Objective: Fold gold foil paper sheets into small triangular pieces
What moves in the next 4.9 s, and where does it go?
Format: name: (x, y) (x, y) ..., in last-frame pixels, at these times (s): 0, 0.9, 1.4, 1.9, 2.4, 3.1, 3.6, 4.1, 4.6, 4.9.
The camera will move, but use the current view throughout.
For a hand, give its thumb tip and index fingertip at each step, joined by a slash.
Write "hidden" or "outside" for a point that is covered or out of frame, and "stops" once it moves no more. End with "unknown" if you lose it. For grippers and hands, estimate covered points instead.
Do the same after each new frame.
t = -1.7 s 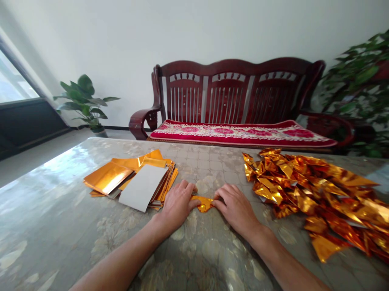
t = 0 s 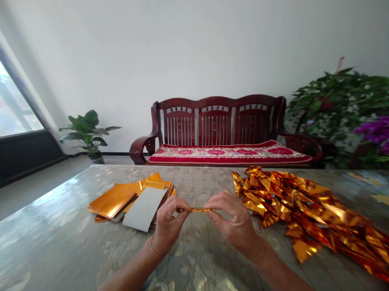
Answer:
folded gold foil paper: (200, 210) (198, 201) (202, 207) (201, 221) (204, 221) (202, 221) (201, 218) (197, 207) stops
left hand: (189, 206)/(188, 213) (190, 205)/(191, 211) (203, 216)/(204, 218) (200, 208)/(200, 207) (200, 204)/(198, 213) (197, 211)/(197, 215) (197, 212)/(194, 214) (191, 202)/(186, 206) stops
right hand: (208, 209)/(205, 210) (203, 205)/(202, 202) (203, 204)/(200, 208) (202, 210)/(200, 216) (204, 209)/(203, 216) (202, 211)/(199, 215) (202, 212)/(200, 214) (205, 205)/(204, 205) (209, 202)/(206, 199) (212, 200)/(206, 196)

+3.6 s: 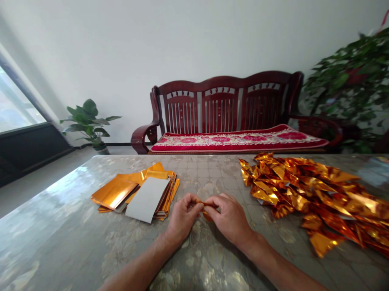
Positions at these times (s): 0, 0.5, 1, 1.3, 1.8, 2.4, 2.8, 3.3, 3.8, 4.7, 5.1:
folded gold foil paper: (207, 209) (203, 198) (204, 198) (203, 198) (204, 200) (204, 200) (205, 202) (206, 206) stops
left hand: (202, 203)/(199, 205) (195, 193)/(190, 198) (198, 197)/(195, 199) (195, 196)/(192, 199) (197, 196)/(192, 199) (197, 197)/(192, 201) (200, 199)/(195, 202) (197, 204)/(198, 205) (198, 207)/(203, 207) (198, 210)/(204, 213) (197, 211)/(205, 213)
right hand: (207, 204)/(205, 205) (211, 196)/(209, 196) (215, 193)/(212, 189) (219, 191)/(212, 186) (214, 198)/(210, 193) (214, 200)/(210, 193) (215, 198)/(214, 198) (215, 202)/(212, 204) (218, 205)/(208, 206) (215, 207)/(212, 211) (213, 210)/(210, 213)

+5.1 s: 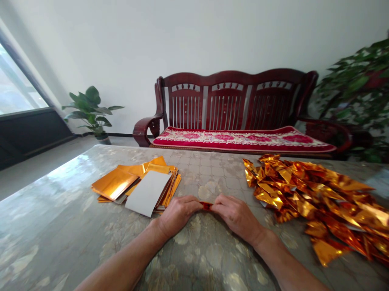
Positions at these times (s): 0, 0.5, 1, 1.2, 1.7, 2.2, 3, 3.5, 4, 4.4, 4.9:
left hand: (199, 209)/(206, 211) (202, 208)/(206, 210) (203, 208)/(208, 208) (202, 206)/(207, 207) (202, 206)/(207, 209) (201, 206)/(204, 208) (204, 209)/(208, 210) (201, 210)/(207, 214) (199, 210)/(203, 214) (199, 207)/(205, 209) (200, 205)/(205, 200)
right hand: (215, 209)/(211, 211) (215, 207)/(209, 208) (215, 207)/(209, 208) (216, 207)/(209, 207) (214, 207)/(210, 209) (214, 207)/(208, 208) (214, 207)/(207, 208) (212, 208)/(208, 213) (210, 208)/(205, 214) (210, 207)/(204, 209) (211, 206)/(203, 204)

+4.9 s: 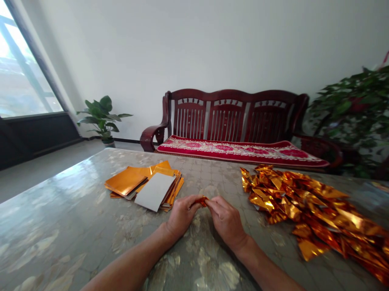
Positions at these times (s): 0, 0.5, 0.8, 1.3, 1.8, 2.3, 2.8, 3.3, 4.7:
left hand: (200, 203)/(205, 199) (200, 203)/(204, 200) (201, 203)/(205, 200) (202, 203)/(206, 201) (201, 203)/(204, 205) (203, 204)/(207, 206) (204, 205)/(207, 208) stops

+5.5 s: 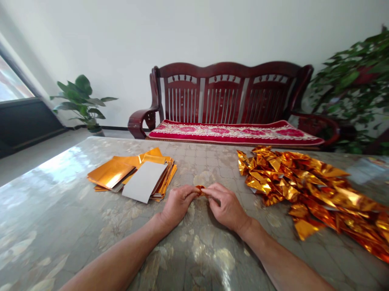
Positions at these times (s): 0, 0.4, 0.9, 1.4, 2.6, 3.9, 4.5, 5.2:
right hand: (212, 198)/(199, 191) (216, 200)/(198, 188) (210, 195)/(201, 191) (206, 193)/(201, 194) (207, 193)/(200, 192) (207, 191)/(199, 192) stops

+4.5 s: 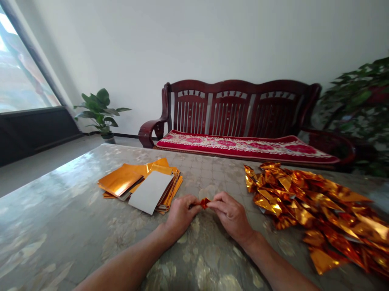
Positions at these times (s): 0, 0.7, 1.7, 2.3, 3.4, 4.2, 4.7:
folded gold foil paper: (204, 203) (204, 205) (205, 212) (207, 212) (205, 204) stops
left hand: (201, 206)/(202, 209) (201, 208)/(205, 205) (204, 216)/(207, 212) (204, 216)/(208, 213) (199, 206)/(202, 207) (201, 209)/(206, 209) (202, 209)/(204, 210)
right hand: (213, 205)/(206, 206) (212, 205)/(208, 208) (213, 208)/(209, 211) (214, 209)/(212, 214) (215, 208)/(206, 206) stops

